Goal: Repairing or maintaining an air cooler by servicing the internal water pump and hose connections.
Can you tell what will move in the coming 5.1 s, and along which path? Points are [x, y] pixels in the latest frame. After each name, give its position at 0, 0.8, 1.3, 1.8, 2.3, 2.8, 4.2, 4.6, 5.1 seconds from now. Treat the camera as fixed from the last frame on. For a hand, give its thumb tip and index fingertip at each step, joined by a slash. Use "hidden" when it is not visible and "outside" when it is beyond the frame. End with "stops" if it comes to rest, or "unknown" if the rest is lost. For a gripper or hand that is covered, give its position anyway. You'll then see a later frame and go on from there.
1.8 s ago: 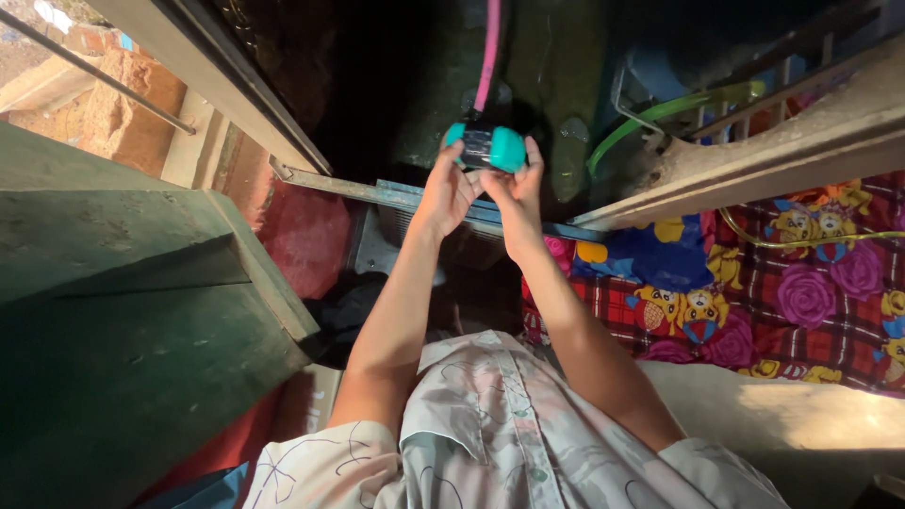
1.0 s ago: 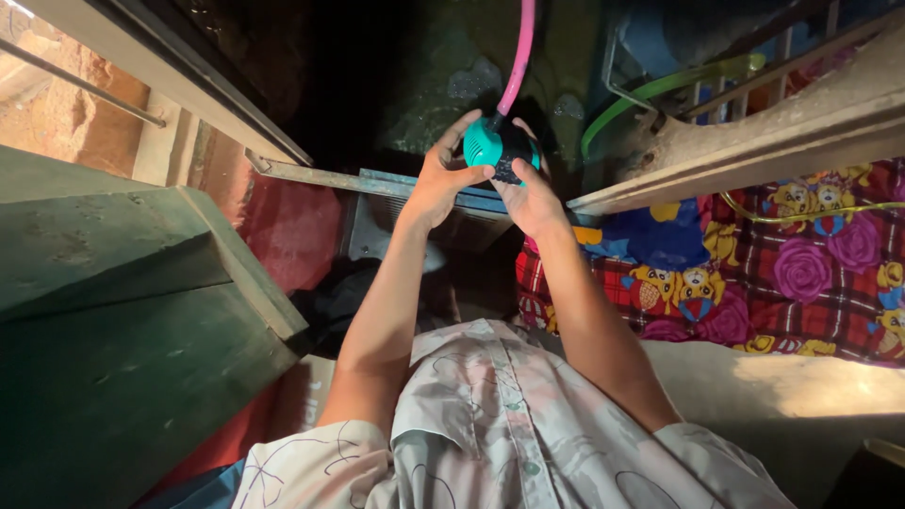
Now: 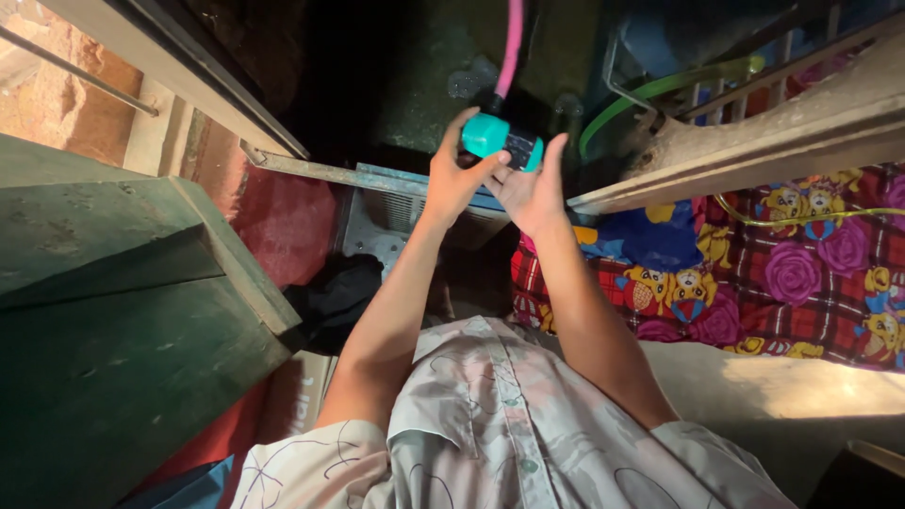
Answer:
teal and black water pump with pink hose: [502, 143] [455, 119] [448, 118] [453, 117] [453, 116] [451, 114] [470, 126] [470, 130] [475, 136]
teal plastic pump cover: [533, 154] [469, 116] [492, 102] [501, 101] [474, 117] [467, 116] [470, 128] [473, 136] [483, 155]
left hand: [507, 160]/[478, 108] [412, 110]/[471, 137] [398, 110]/[464, 138] [404, 109]/[465, 132] [419, 110]/[476, 129] [417, 105]/[474, 129] [458, 120]/[452, 99] [469, 136]/[447, 100] [484, 150]/[454, 99]
right hand: [565, 136]/[503, 130] [471, 140]/[490, 113] [517, 101]/[488, 91] [529, 104]/[505, 100] [472, 142]/[494, 112] [462, 141]/[492, 112] [488, 118]/[479, 113] [523, 113]/[468, 111] [522, 133]/[480, 126]

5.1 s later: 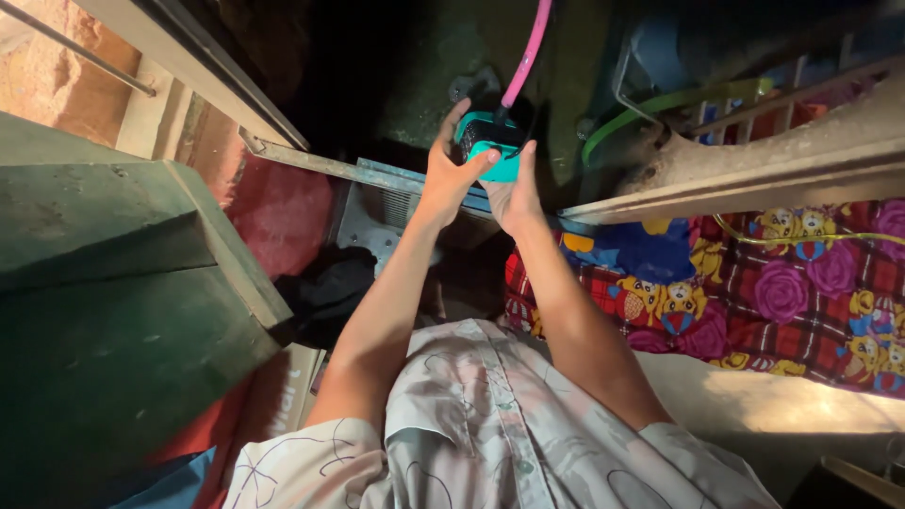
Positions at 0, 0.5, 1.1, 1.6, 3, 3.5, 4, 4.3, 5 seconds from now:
teal and black water pump with pink hose: [489, 143] [490, 138] [482, 136] [489, 137] [497, 135] [503, 136] [502, 137] [504, 141] [510, 154]
teal plastic pump cover: [496, 163] [506, 156] [505, 147] [512, 150] hidden hidden hidden hidden hidden
left hand: [500, 158]/[471, 103] [485, 138]/[463, 101] [479, 145]/[453, 101] [487, 145]/[464, 105] [508, 162]/[468, 110] [515, 167]/[481, 113] [512, 166]/[478, 122] [512, 169]/[478, 121] [506, 175]/[488, 141]
right hand: [536, 142]/[493, 131] [541, 121]/[514, 113] [511, 139]/[515, 114] [512, 143]/[523, 113] [532, 138]/[519, 113] [538, 139]/[519, 124] [537, 138]/[518, 118] [536, 138]/[519, 114] [543, 139]/[516, 121]

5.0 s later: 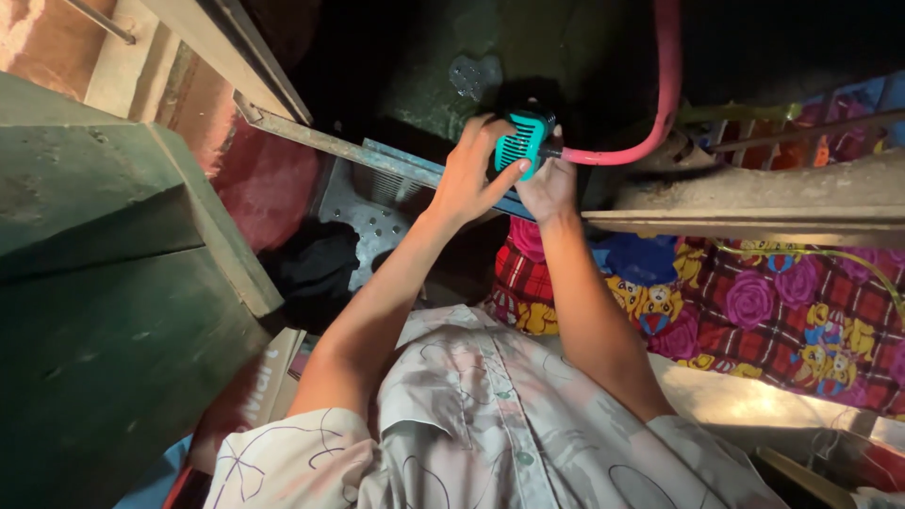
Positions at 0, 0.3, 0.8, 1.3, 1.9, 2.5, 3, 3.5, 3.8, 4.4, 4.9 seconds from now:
teal and black water pump with pink hose: [527, 143] [526, 144] [523, 143] [507, 119] [497, 111] [497, 108] [485, 107] [500, 111] [493, 89] [498, 81] [504, 86]
teal plastic pump cover: hidden hidden hidden [534, 121] [521, 113] [522, 112] [493, 107] [509, 111] [516, 90] [518, 84] [520, 93]
left hand: [525, 165]/[510, 127] [523, 165]/[508, 131] [502, 145]/[496, 125] [504, 126]/[484, 76] [475, 101]/[481, 71] [477, 98]/[487, 72] [463, 84]/[486, 114] [482, 84]/[497, 117] [480, 75]/[471, 63] [531, 108]/[469, 72] [519, 117]/[443, 49]
right hand: [560, 130]/[534, 108] [558, 129]/[532, 107] [557, 128]/[532, 107] [553, 127]/[539, 104] [538, 127]/[542, 97] [521, 135]/[546, 88] [508, 129]/[526, 94] [528, 108]/[496, 110] [538, 106]/[536, 91] [519, 108]/[529, 84] [515, 143]/[573, 95]

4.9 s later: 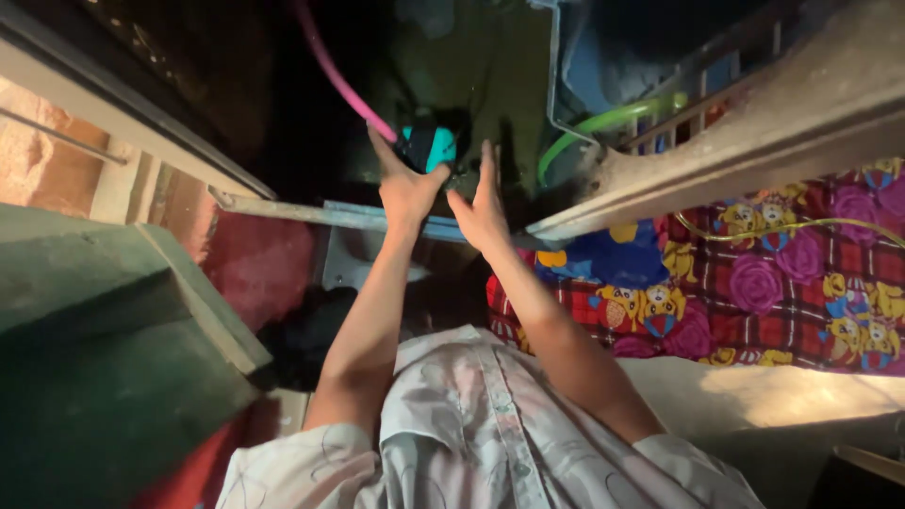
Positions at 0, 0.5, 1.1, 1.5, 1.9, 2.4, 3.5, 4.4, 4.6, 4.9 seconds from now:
teal and black water pump with pink hose: [426, 147] [464, 149] [454, 146] hidden hidden hidden [399, 115] stops
teal plastic pump cover: [441, 150] [480, 147] [470, 139] hidden hidden hidden [414, 107] [419, 124] [424, 126] [423, 116]
left hand: [445, 170]/[367, 129] [484, 153]/[393, 128] [482, 151]/[398, 151] [468, 133]/[384, 140] [435, 137]/[367, 143] [425, 143]/[362, 148] [430, 123]/[321, 116] [375, 130]/[346, 93] [379, 123]/[356, 92] [378, 118]/[364, 84]
right hand: [450, 192]/[489, 142] [509, 136]/[476, 134] [666, 462]/[597, 441] outside outside outside [530, 243]/[512, 204] [424, 82]/[399, 91] [429, 83]/[405, 88] [439, 83]/[416, 92]

